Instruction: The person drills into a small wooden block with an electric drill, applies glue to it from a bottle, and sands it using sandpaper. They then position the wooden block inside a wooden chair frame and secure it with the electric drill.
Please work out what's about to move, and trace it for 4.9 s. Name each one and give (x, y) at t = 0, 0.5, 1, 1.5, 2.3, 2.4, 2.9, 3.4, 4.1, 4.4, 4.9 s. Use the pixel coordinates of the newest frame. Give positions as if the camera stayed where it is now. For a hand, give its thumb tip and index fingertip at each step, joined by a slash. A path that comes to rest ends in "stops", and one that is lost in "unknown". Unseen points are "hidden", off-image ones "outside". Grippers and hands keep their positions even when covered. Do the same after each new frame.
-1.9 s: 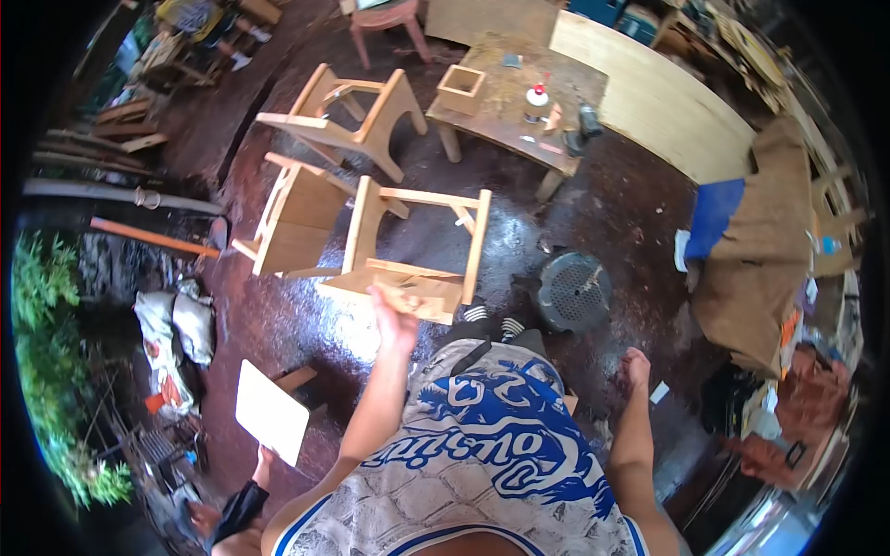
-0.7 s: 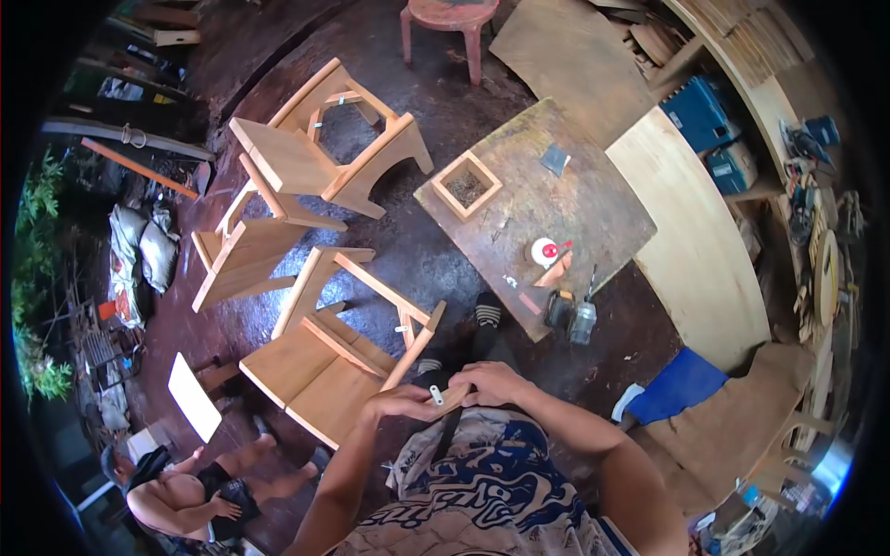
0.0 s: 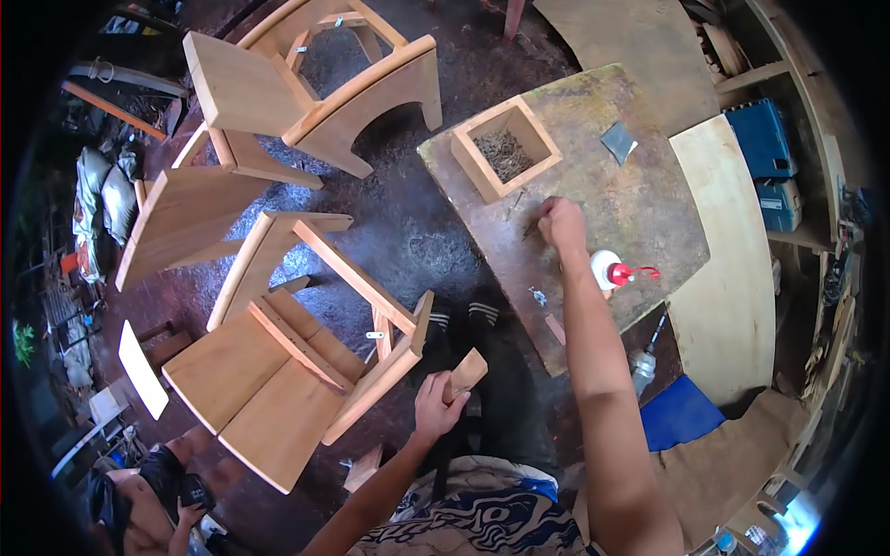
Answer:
small angled wooden block with metal tab: (464, 375) (471, 362) (467, 369) (467, 365) (471, 369) (471, 371) (470, 390) (486, 401) (490, 366) (473, 350) (477, 344)
left hand: (466, 395)/(450, 374) (473, 376)/(458, 355) (465, 382)/(451, 364) (464, 380)/(451, 363) (466, 383)/(453, 368) (467, 387)/(454, 372) (470, 403)/(456, 390) (484, 415)/(470, 403) (487, 382)/(472, 368) (473, 369)/(456, 355) (475, 364)/(457, 347)
right hand: (546, 220)/(541, 212) (502, 151)/(500, 137) (504, 146)/(504, 135) (505, 137)/(502, 133) (543, 229)/(541, 218) (552, 267)/(551, 250) (611, 445)/(612, 437) (551, 395)/(559, 369) (549, 342)/(572, 327) (538, 272)/(538, 264) (547, 217)/(548, 210)

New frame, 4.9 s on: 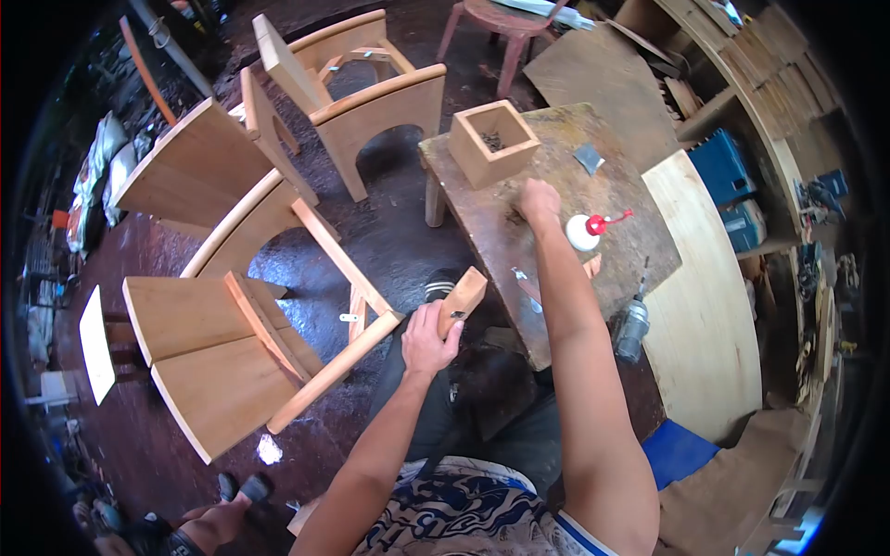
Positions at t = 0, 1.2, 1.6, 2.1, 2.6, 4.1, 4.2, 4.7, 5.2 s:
small angled wooden block with metal tab: (462, 300) (512, 316) (509, 317) (521, 351) (519, 351) (524, 345) stops
cordless electric drill: (629, 331) (629, 331) (629, 331) (615, 329) (643, 402) (623, 360) (622, 358) (630, 343) (629, 337)
small dark screw: hidden (645, 253) (645, 251) (643, 246) (597, 342) (556, 348) (556, 348) (564, 346) (570, 341)
left hand: (458, 324)/(440, 302) (503, 337)/(493, 312) (499, 339)/(488, 315) (506, 364)/(504, 345) stops
right hand: (528, 196)/(528, 194) (651, 253)/(644, 247) (647, 296)/(642, 281) (600, 320)/(614, 320) (626, 405)/(633, 381) (613, 371)/(607, 355) (614, 369)/(607, 353) (621, 358)/(622, 355) (618, 355)/(618, 350)

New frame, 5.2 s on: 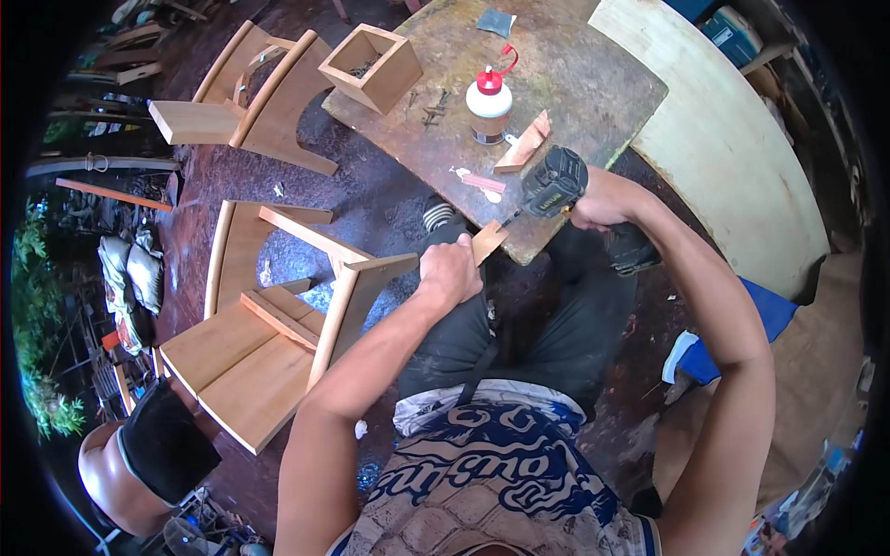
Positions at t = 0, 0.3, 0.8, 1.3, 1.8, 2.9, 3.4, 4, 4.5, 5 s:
small angled wooden block with metal tab: (485, 243) (486, 243) (485, 242) (485, 242) (485, 242) (438, 266) (477, 247) stops
cordless electric drill: (569, 193) (564, 192) (559, 191) (554, 188) (558, 194) (606, 197) (588, 222) (555, 220) (539, 213) (529, 202)
left hand: (475, 270)/(458, 252) (475, 270)/(458, 252) (474, 270)/(458, 253) (475, 271)/(457, 253) (474, 271)/(457, 251) (425, 275)/(432, 282) (471, 271)/(449, 252) (462, 274)/(452, 256) stops
right hand: (583, 220)/(581, 214) (580, 217)/(578, 211) (579, 219)/(574, 214) (582, 217)/(570, 207) (583, 222)/(564, 203) (603, 215)/(582, 199) (569, 231)/(576, 227) (550, 226)/(554, 219) (550, 227)/(541, 209) (550, 219)/(528, 197)

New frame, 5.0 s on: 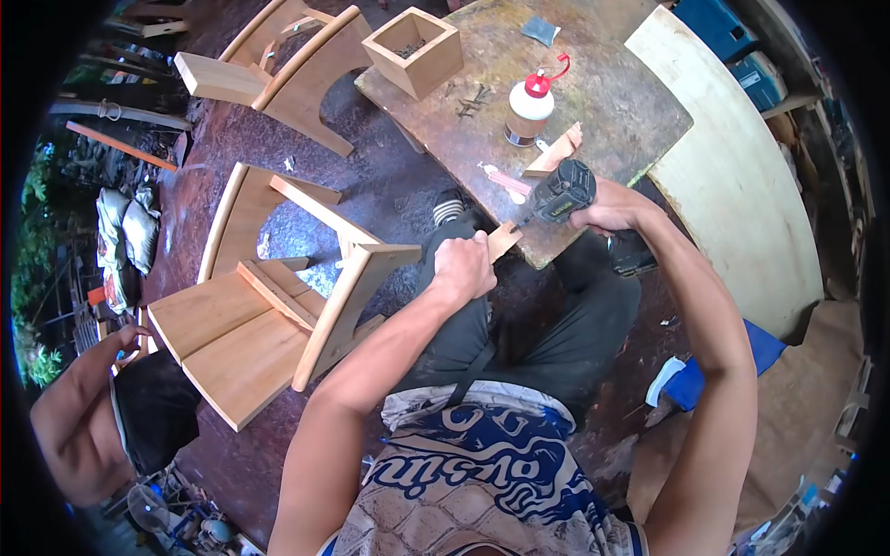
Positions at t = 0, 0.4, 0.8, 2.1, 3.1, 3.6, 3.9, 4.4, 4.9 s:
small angled wooden block with metal tab: (501, 242) (501, 242) (479, 236) (419, 260) (439, 252) (461, 250) (477, 252) (490, 251) (492, 250)
cordless electric drill: (577, 203) (582, 204) (635, 212) (615, 186) stops
left hand: (481, 267)/(473, 251) (486, 269)/(474, 248) (474, 250)/(468, 251) (419, 264)/(436, 252) (443, 270)/(428, 248) (469, 276)/(450, 244) (484, 275)/(464, 242) (497, 272)/(476, 244) (496, 270)/(478, 245)
right hand: (581, 226)/(560, 201) (576, 222)/(576, 214) (615, 211)/(615, 219) (593, 176)/(610, 183) (476, 187)/(475, 188) (466, 118)/(468, 113) (530, 104)/(532, 88) (651, 96)/(648, 93) (641, 91)/(633, 89)

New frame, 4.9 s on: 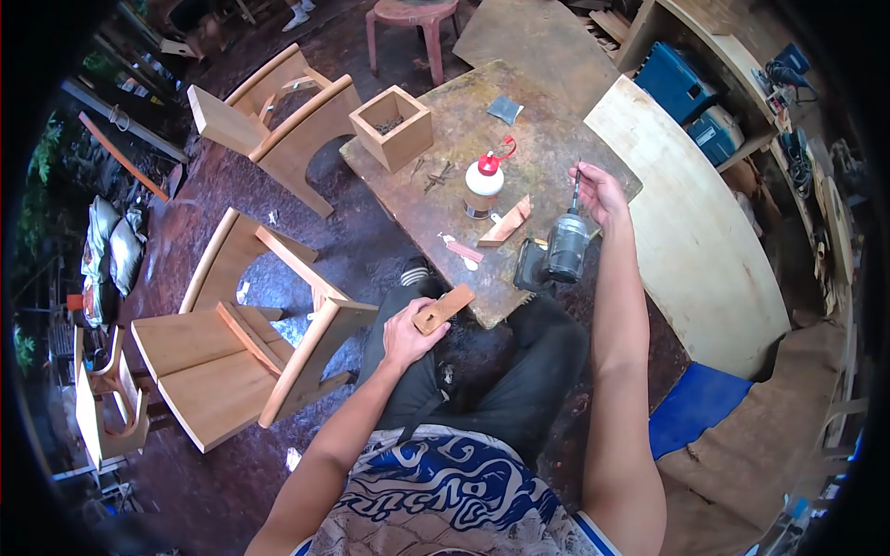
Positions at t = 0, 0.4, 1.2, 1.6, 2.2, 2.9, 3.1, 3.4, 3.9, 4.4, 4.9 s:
cordless electric drill: (558, 254) (558, 254) (593, 312) (560, 314) (547, 302) (545, 294) (546, 290) (546, 291) (535, 274) stops
small dark screw: (577, 174) (578, 164) (537, 245) (485, 296) (476, 297) (474, 295) (473, 296) (473, 297) (470, 291) stops
right hand: (581, 163)/(576, 162) (568, 270)/(575, 236) (578, 326)/(581, 304) (559, 332)/(549, 305) (550, 323)/(539, 305) (550, 312)/(537, 296) (553, 311)/(538, 295) (552, 312)/(540, 299) (543, 295)/(540, 287) stops

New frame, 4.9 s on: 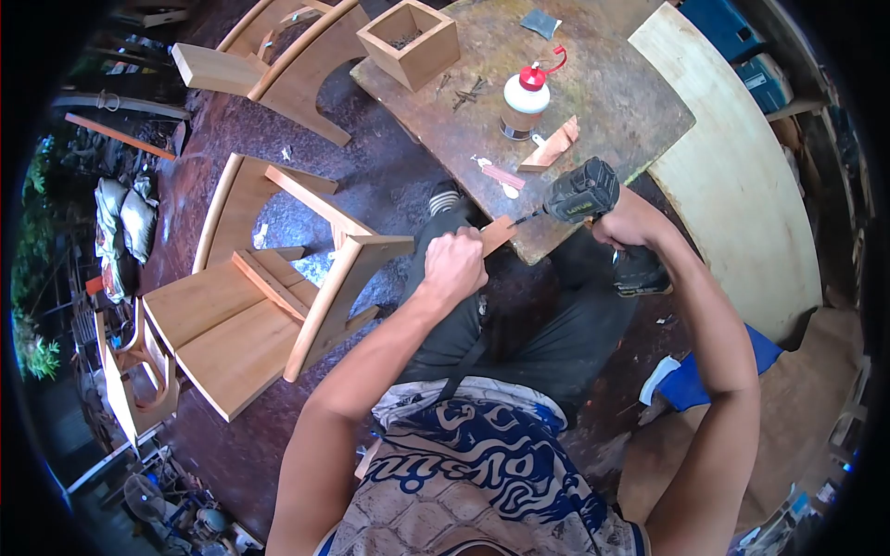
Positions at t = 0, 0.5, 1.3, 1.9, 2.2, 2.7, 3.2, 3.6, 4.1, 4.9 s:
small angled wooden block with metal tab: (494, 235) (494, 235) (494, 236) (494, 234) (494, 236) (454, 267) (450, 317) (364, 358) (374, 342) (402, 253)
cordless electric drill: (594, 207) (595, 207) (584, 208) (586, 205) (587, 207) (649, 216) (636, 223) (619, 161) stops
white glue bottle with red cap: (524, 103) (524, 103) (524, 103) (524, 103) (524, 103) (524, 103) (524, 103) (524, 103) (524, 103) (514, 68)
left hand: (473, 261)/(469, 242) (473, 259)/(469, 241) (470, 256)/(467, 245) (474, 259)/(468, 241) (475, 258)/(467, 241) (428, 287)/(453, 273) (419, 348)/(463, 316) (371, 390)/(363, 363) (373, 373)/(376, 323) (380, 267)/(411, 253)
right hand: (604, 235)/(591, 223) (608, 238)/(597, 225) (582, 235)/(578, 222) (577, 226)/(578, 221) (577, 226)/(580, 224) (631, 207)/(623, 219) (617, 213)/(620, 214) (599, 141)/(624, 148) (548, 218)/(555, 204) (537, 69)/(512, 71)

